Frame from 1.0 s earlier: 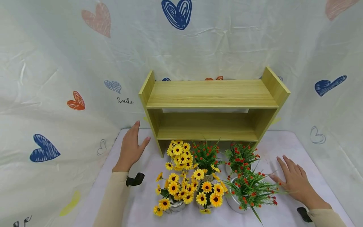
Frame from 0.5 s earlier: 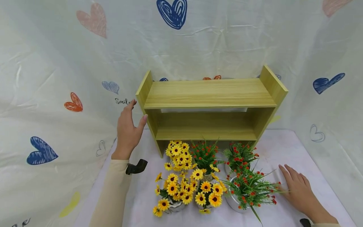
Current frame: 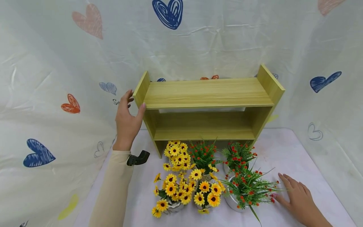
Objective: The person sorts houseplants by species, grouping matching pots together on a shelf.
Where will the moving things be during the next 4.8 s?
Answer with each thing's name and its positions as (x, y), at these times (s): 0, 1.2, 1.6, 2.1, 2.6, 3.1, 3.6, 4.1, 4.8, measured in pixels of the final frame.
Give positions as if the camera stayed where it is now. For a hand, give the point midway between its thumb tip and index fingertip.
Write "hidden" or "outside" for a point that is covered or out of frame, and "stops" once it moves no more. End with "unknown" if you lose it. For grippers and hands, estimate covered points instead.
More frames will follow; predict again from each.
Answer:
red-flowered plant in large ribbed white pot: (243, 192) (243, 192) (243, 192) (243, 191) (243, 190) (243, 195) (241, 195) (248, 187) (256, 152)
right hand: (276, 186) (256, 205) (245, 199) (241, 200) (238, 200) (240, 200) (244, 194) (251, 189) (256, 156)

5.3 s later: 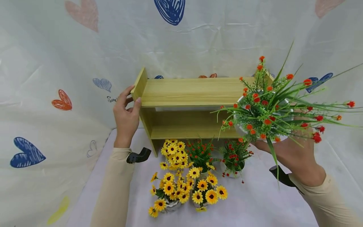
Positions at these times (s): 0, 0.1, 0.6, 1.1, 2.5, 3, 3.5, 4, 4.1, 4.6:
red-flowered plant in large ribbed white pot: (264, 115) (264, 107) (256, 73) (247, 71) stops
right hand: (264, 121) (264, 113) (253, 79) (248, 76) (273, 100) (268, 152) (253, 169) (243, 170) (242, 169) (239, 168)

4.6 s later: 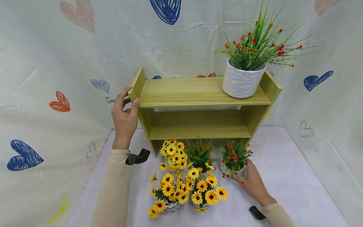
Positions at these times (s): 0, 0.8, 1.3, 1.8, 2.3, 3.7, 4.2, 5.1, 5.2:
red-flowered plant in smooth round white pot: (234, 160) (237, 161) (248, 163) (247, 151) (237, 127) (202, 73) (201, 68) stops
right hand: (239, 168) (240, 170) (248, 169) (251, 161) (238, 130) (203, 82) (202, 77) (230, 125) (231, 135)

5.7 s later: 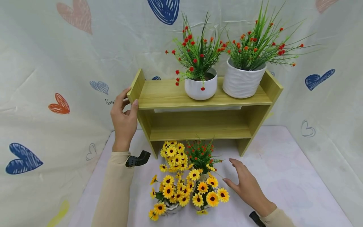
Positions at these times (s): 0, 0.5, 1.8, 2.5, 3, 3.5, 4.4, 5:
yellow sunflowers in white pot: (207, 192) (207, 192) (207, 192) (210, 198) (226, 186) (242, 172) (238, 128) (233, 120)
right hand: (226, 172) (216, 193) (203, 201) (207, 203) unknown

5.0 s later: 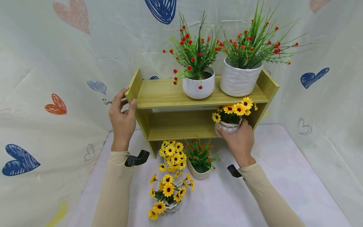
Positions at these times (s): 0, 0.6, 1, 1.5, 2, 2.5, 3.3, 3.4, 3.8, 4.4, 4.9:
yellow sunflowers in white pot: (169, 195) (169, 195) (169, 195) (169, 195) (169, 195) (169, 195) (169, 195) (169, 195) (171, 199) (190, 198) (210, 171)
right hand: (228, 124) (225, 122) (227, 121) (230, 157) (206, 198) (179, 204) (165, 199) (165, 199) (167, 203) (183, 198) (200, 175)

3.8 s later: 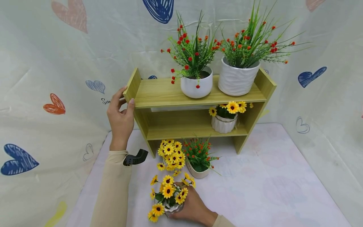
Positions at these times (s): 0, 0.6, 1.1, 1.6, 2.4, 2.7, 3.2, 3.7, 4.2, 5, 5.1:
yellow sunflowers in white pot: (170, 197) (188, 196) (208, 169) (208, 137) (196, 123) (193, 120) stops
right hand: (166, 202) (181, 196) (198, 174) (200, 144) (190, 128) (189, 124) (188, 122) (190, 123) (212, 146) (210, 174) (206, 175)

